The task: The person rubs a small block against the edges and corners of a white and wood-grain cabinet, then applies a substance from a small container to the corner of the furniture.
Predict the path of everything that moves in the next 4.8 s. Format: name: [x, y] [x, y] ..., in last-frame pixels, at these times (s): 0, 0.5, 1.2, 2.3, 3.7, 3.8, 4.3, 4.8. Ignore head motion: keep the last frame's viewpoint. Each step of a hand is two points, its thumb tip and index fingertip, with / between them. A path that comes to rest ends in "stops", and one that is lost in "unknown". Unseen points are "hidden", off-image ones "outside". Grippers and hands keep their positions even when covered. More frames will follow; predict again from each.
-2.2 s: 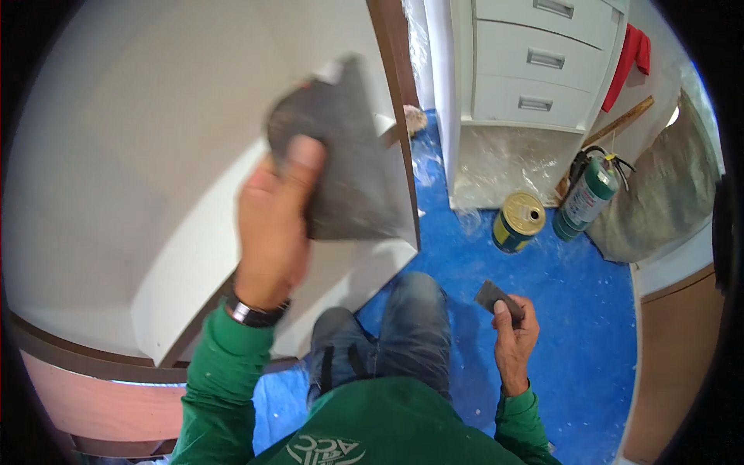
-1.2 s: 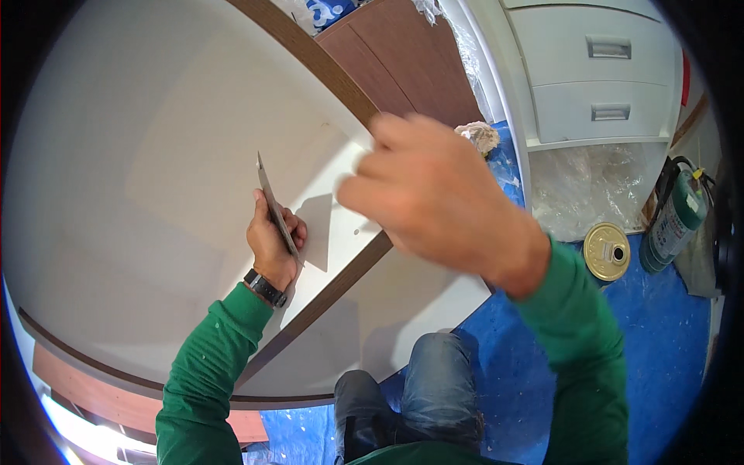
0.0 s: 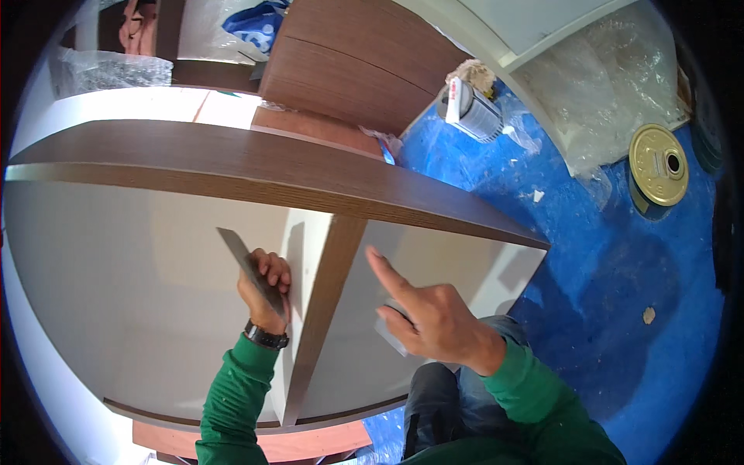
large dark metal scraper blade: [251, 272] [224, 268] [260, 277] [280, 260] [305, 216] [310, 229] [273, 431] [327, 440]
small gray putty scraper: [394, 325] [377, 307] [356, 283] [368, 286] [437, 409] [431, 422] [451, 385] [439, 414]
left hand: [248, 250]/[262, 272] [232, 247]/[242, 266] [241, 251]/[264, 275] [243, 236]/[274, 260] [279, 210]/[312, 210] [281, 225]/[315, 220] [252, 427]/[272, 415] [321, 438]/[327, 438]
right hand: [386, 308]/[376, 248] [328, 283]/[342, 211] [372, 276]/[343, 228] [394, 271]/[333, 236] [424, 400]/[431, 381] [423, 429]/[423, 391] [423, 373]/[437, 362] [414, 388]/[427, 396]

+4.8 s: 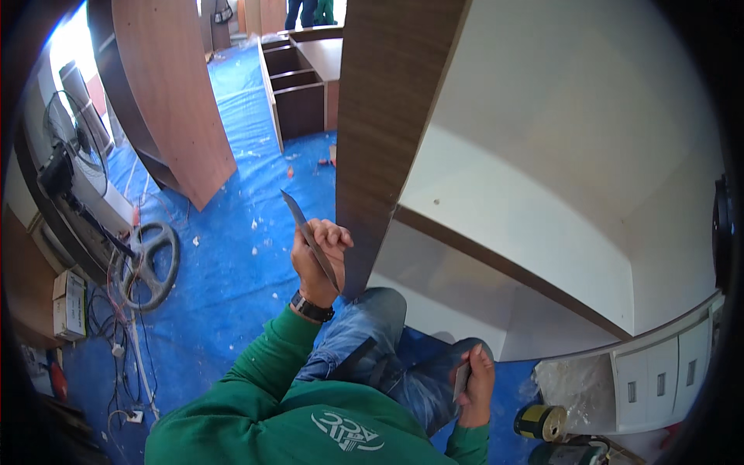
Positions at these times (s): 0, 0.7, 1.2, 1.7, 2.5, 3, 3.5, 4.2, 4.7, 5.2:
large dark metal scraper blade: [310, 239] [336, 254] [348, 248] [335, 240] [338, 245] [339, 246] [337, 247] [330, 242] stops
small gray putty scraper: [462, 380] [478, 358] [474, 328] [426, 183] [421, 188] [444, 234] [413, 230] [414, 231] [424, 241] [395, 232]
left hand: [303, 224]/[318, 241] [301, 226]/[338, 242] [315, 218]/[342, 242] [314, 216]/[336, 240] [312, 215]/[335, 241] [311, 216]/[349, 224] [311, 215]/[334, 243] [321, 219]/[333, 240] stops
right hand: [477, 347]/[467, 359] [492, 326]/[489, 328] [473, 331]/[490, 320] [454, 190]/[440, 187] [450, 190]/[436, 190] [449, 244]/[456, 234] [420, 232]/[422, 224] [420, 235]/[423, 231] [430, 248]/[434, 244] [400, 240]/[407, 238]

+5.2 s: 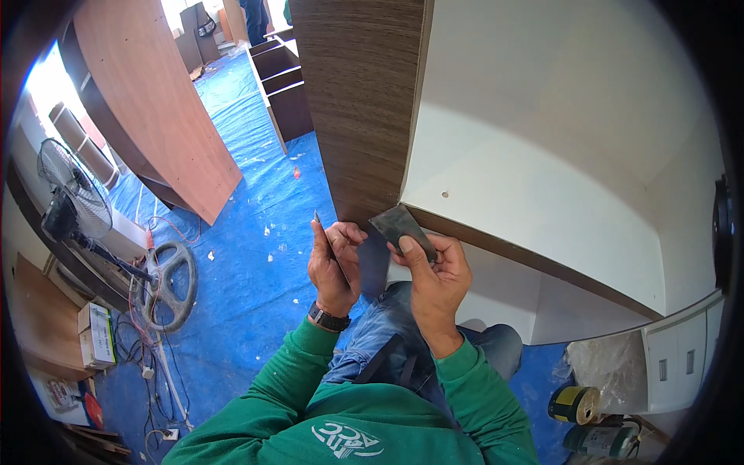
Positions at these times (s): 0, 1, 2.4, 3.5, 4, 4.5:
large dark metal scraper blade: [332, 251] [335, 254] [341, 244] [221, 293] [231, 291] [241, 323]
small gray putty scraper: [402, 232] [406, 232] [403, 251] [406, 238] [404, 243] [419, 290]
left hand: [322, 232]/[338, 251] [325, 237]/[339, 252] [312, 213]/[336, 243] [208, 291]/[227, 303] [206, 290]/[232, 293] [213, 299]/[222, 276]
right hand: [408, 241]/[416, 237] [402, 239]/[414, 238] [413, 255]/[409, 245] [416, 240]/[411, 231] [398, 251]/[404, 244] [416, 297]/[416, 287]

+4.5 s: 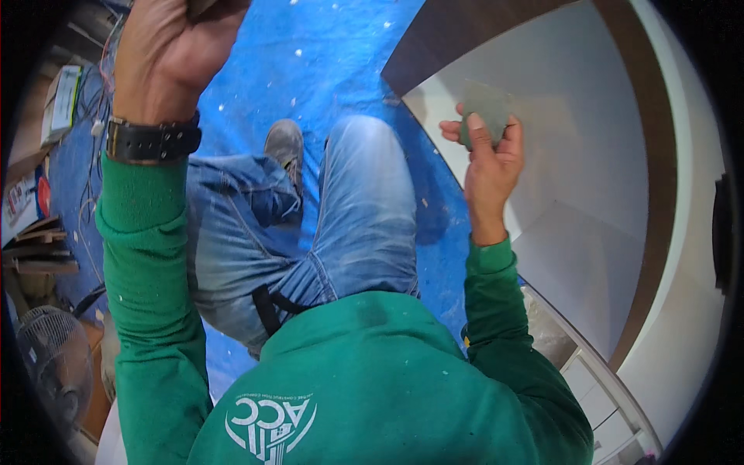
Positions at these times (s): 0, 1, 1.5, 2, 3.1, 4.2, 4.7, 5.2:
large dark metal scraper blade: [203, 6] outside outside outside outside [90, 296] hidden hidden
small gray putty scraper: [486, 113] [475, 23] [454, 37] [427, 56] outside [234, 431] hidden hidden
left hand: outside outside outside outside outside [71, 302]/[106, 262] unknown
right hand: [478, 117]/[482, 107] [434, 31]/[426, 14] [440, 71]/[451, 84] [407, 47]/outside outside outside/[281, 455] outside outside

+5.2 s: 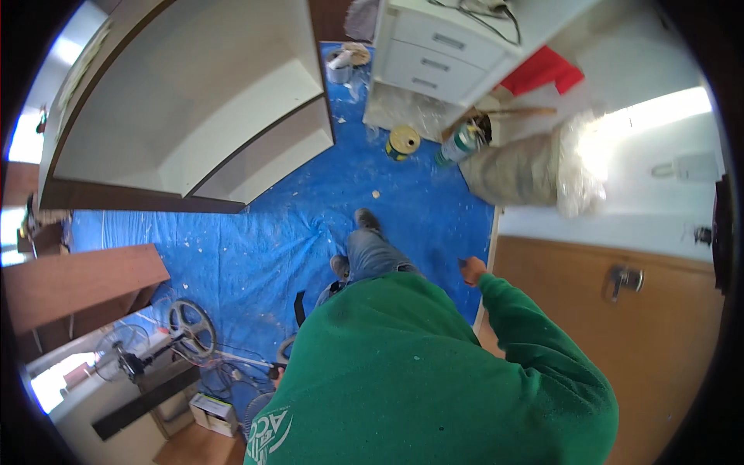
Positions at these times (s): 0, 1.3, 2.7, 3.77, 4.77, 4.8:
large dark metal scraper blade: hidden [284, 242] [500, 104] hidden [366, 122] [362, 119]
small gray putty scraper: hidden [480, 280] [528, 98] hidden [382, 85] [376, 83]
left hand: [277, 353]/[274, 357] [283, 230]/[273, 229] [508, 108]/[499, 107] [537, 358]/[522, 307] outside outside
right hand: [457, 265]/[463, 275] [476, 284]/[473, 284] [521, 110]/[512, 96] [521, 125]/[517, 122] [389, 113]/[379, 96] [381, 109]/[371, 94]

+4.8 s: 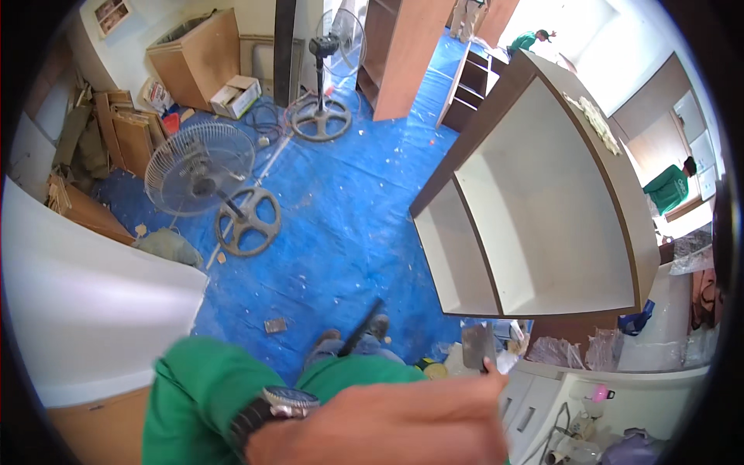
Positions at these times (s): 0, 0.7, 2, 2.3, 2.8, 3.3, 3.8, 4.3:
large dark metal scraper blade: [478, 346] [477, 339] [470, 322] [469, 323] [473, 326] [474, 310] [479, 326] [470, 306]
small gray putty scraper: [506, 362] [498, 357] [484, 353] [485, 351] [490, 355] [495, 334] [501, 346] [498, 322]
left hand: outside [382, 213]/[383, 203] [327, 226]/[325, 233] [353, 258]/[360, 255] [360, 245]/[351, 256] [432, 287]/[479, 327] [416, 267]/[432, 283] [349, 110]/[339, 139]
right hand: [484, 363]/[497, 357] [482, 353]/[494, 350] [467, 340]/[479, 343] [468, 340]/[481, 342] [474, 342]/[486, 343] [476, 327]/[487, 326] [483, 340]/[496, 339] [475, 324]/[489, 319]

